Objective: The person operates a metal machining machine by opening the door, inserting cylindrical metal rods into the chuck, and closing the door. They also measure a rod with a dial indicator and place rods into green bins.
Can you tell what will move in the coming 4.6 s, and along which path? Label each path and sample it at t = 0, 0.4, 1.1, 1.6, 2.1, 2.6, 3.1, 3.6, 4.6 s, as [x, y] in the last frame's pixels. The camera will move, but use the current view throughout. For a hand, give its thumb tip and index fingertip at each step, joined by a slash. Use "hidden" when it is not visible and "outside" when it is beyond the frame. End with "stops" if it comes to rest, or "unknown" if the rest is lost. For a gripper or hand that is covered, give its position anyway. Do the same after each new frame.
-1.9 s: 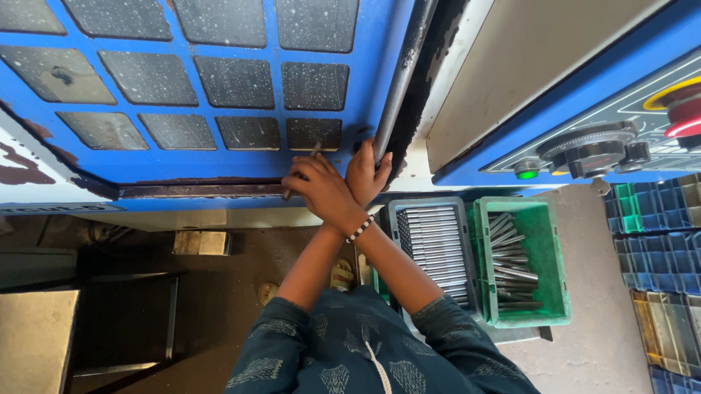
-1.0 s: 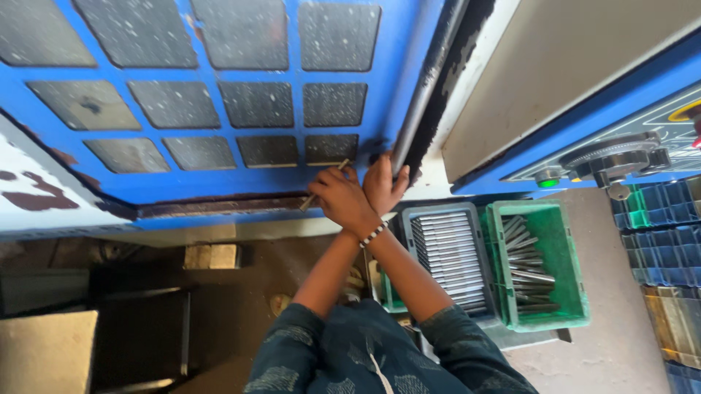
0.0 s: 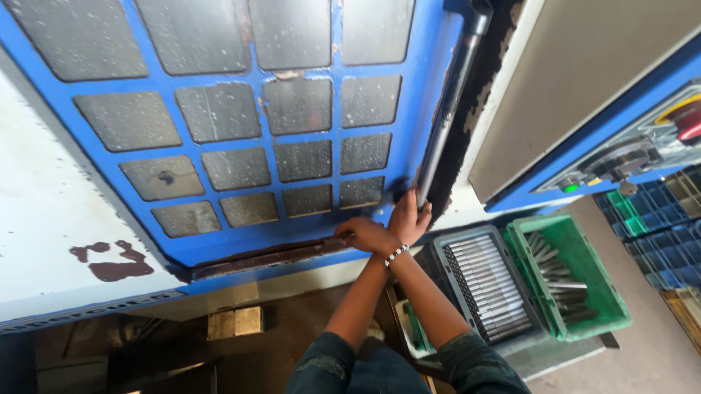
blue sliding machine door with grid windows: [298, 134] [298, 134] [298, 134] [273, 143] [269, 141] [272, 139] [282, 136] [262, 137] [174, 160]
plain steel rod: [342, 236] [329, 243] [328, 244] [325, 255] [331, 266] [330, 264] [325, 259] [312, 250] [250, 271]
left hand: [436, 198]/[423, 179] [427, 202]/[416, 185] [421, 201]/[410, 183] [413, 206]/[402, 189] [409, 201]/[396, 190] [410, 199]/[398, 187] [422, 197]/[409, 186] [408, 199]/[396, 190] [340, 226]/[332, 217]
right hand: [338, 242]/[330, 233] [329, 249]/[321, 238] [334, 251]/[327, 242] [331, 260]/[319, 253] [336, 269]/[332, 266] [335, 268]/[329, 262] [318, 267]/[332, 260] [299, 258]/[308, 255] [248, 257]/[250, 284]

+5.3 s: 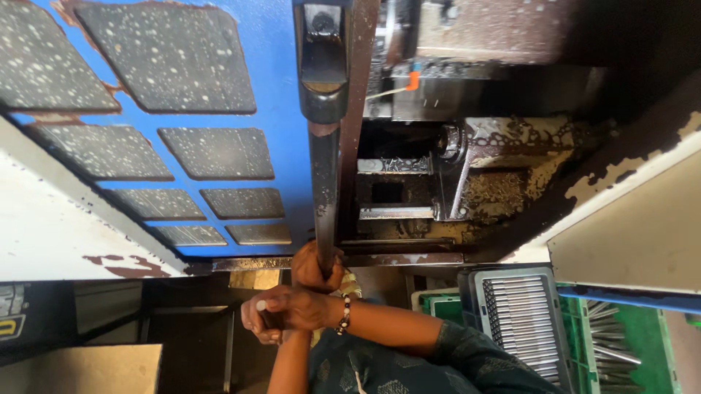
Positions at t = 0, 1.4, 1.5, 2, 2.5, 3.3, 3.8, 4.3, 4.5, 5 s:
blue sliding machine door with grid windows: [153, 181] [153, 177] [154, 180] [166, 180] [188, 190] [212, 198] [191, 170] [190, 165] [201, 174] [216, 166]
plain steel rod: [266, 315] [312, 140] [316, 139] [301, 137] [294, 136] [293, 139] [292, 140] [292, 140] [292, 140] hidden
machined steel rod: hidden [314, 160] [318, 159] [305, 161] [311, 161] [305, 157] [372, 228] [517, 317] [608, 324] [538, 327]
left hand: [341, 254]/[334, 251] [241, 250]/[234, 246] [241, 249]/[234, 245] [241, 250]/[235, 246] [246, 253]/[239, 248] [250, 255]/[242, 249] [246, 241]/[239, 239] [240, 234]/[229, 232] [241, 239]/[224, 224] [306, 229]/[253, 209]
right hand: [270, 305]/[266, 332] [347, 128]/[325, 130] [351, 126]/[327, 135] [322, 110]/[308, 131] [295, 131]/[311, 128] [282, 160]/[309, 132] [356, 219]/[353, 207] [518, 317]/[542, 297] [600, 332]/[671, 321] [538, 334]/[541, 318]

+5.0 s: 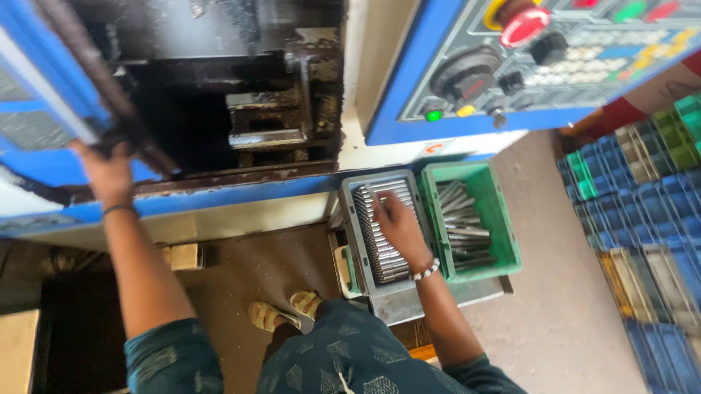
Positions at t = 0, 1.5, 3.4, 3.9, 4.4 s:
blue sliding machine door with grid windows: [55, 98] [173, 129] [173, 129] [173, 129] hidden
machined steel rod: [376, 199] hidden outside outside outside
left hand: [129, 122]/[62, 100] outside unknown
right hand: [375, 204]/[378, 192] outside outside outside outside

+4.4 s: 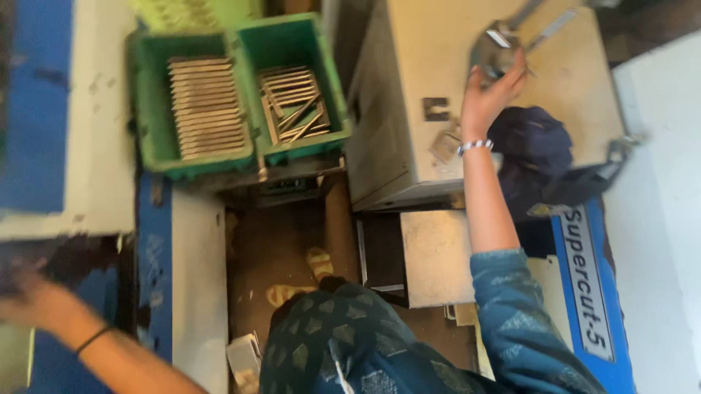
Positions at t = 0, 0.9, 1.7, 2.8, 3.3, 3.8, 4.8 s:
blue sliding machine door with black handle: [38, 345] outside outside outside outside outside outside
plain steel rod: hidden hidden [172, 232] outside outside outside outside
machined steel rod: hidden hidden outside outside outside outside [93, 262]
left hand: [3, 253]/outside outside outside outside outside outside outside
right hand: [477, 64]/[523, 44] [286, 97]/[278, 95] [188, 220]/[173, 180] outside outside outside [96, 249]/[118, 256]

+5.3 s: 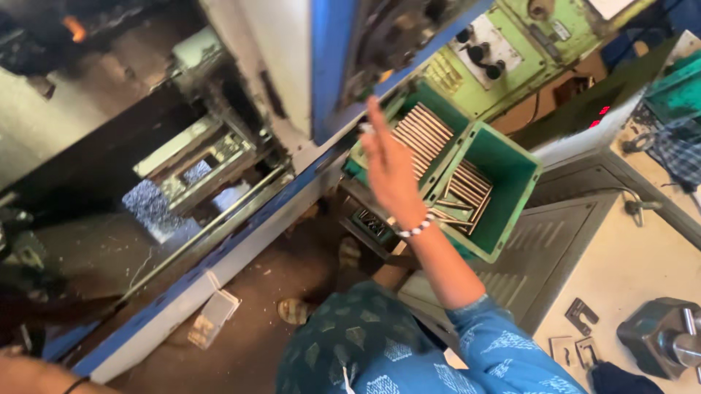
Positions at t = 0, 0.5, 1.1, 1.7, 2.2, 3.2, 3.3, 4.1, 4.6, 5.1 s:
machined steel rod: [367, 130] [376, 137] [400, 216] [446, 329] outside [559, 376] [558, 377] [521, 365] outside [572, 314]
light metal snap gauge: [563, 351] [563, 351] [563, 351] [563, 351] [565, 364] [553, 359] [551, 358] [515, 351] [567, 371] [561, 351]
right hand: [363, 139]/[373, 100] [362, 150]/[359, 111] [389, 219]/[393, 223] [442, 322]/[438, 332] [531, 385]/[529, 388] [557, 372]/[544, 370] [554, 373]/[544, 370] [510, 363]/[506, 369] outside/[556, 388] [671, 361]/outside

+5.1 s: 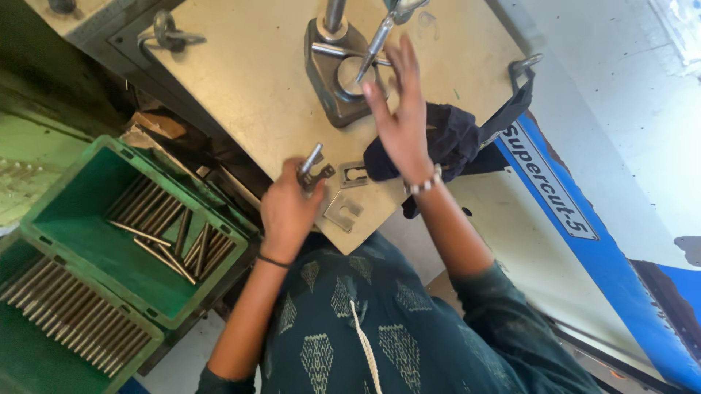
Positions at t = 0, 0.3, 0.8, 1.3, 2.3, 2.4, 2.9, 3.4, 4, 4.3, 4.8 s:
machined steel rod: [373, 49] [360, 78] [334, 178] [344, 204] [359, 252] [358, 251] [415, 169] [371, 74] [407, 131] [453, 178] [453, 380]
machined steel rod: [311, 161] [306, 164] [282, 181] [318, 185] [344, 216] [344, 213] [287, 168] [269, 175] [251, 233] [285, 238] [334, 343]
dark metal snap gauge: [318, 178] [314, 179] [310, 197] [333, 215] [347, 246] [349, 243] [306, 193] [308, 179] stops
dark navy cloth: [440, 140] [440, 140] [440, 140] [440, 140] [440, 140] [440, 140] [419, 137] [384, 93] [391, 121] [367, 114] [367, 114]
left hand: [325, 184]/[305, 162] [318, 191]/[295, 165] [302, 198]/[300, 187] [330, 208]/[336, 198] [346, 238]/[355, 225] [345, 237]/[355, 224] [301, 181]/[299, 176] [278, 180]/[273, 173] [273, 234]/[273, 227] [304, 244]/[306, 238] [349, 349]/[354, 340]
right hand: [366, 89]/[397, 46] [357, 107]/[358, 90] [345, 190]/[343, 184] [364, 207]/[366, 226] [370, 254]/[364, 248] [371, 261]/[360, 247] [405, 181]/[415, 163] [370, 87]/[378, 58] [388, 129]/[400, 103] [422, 171]/[433, 160] [421, 353]/[418, 342]

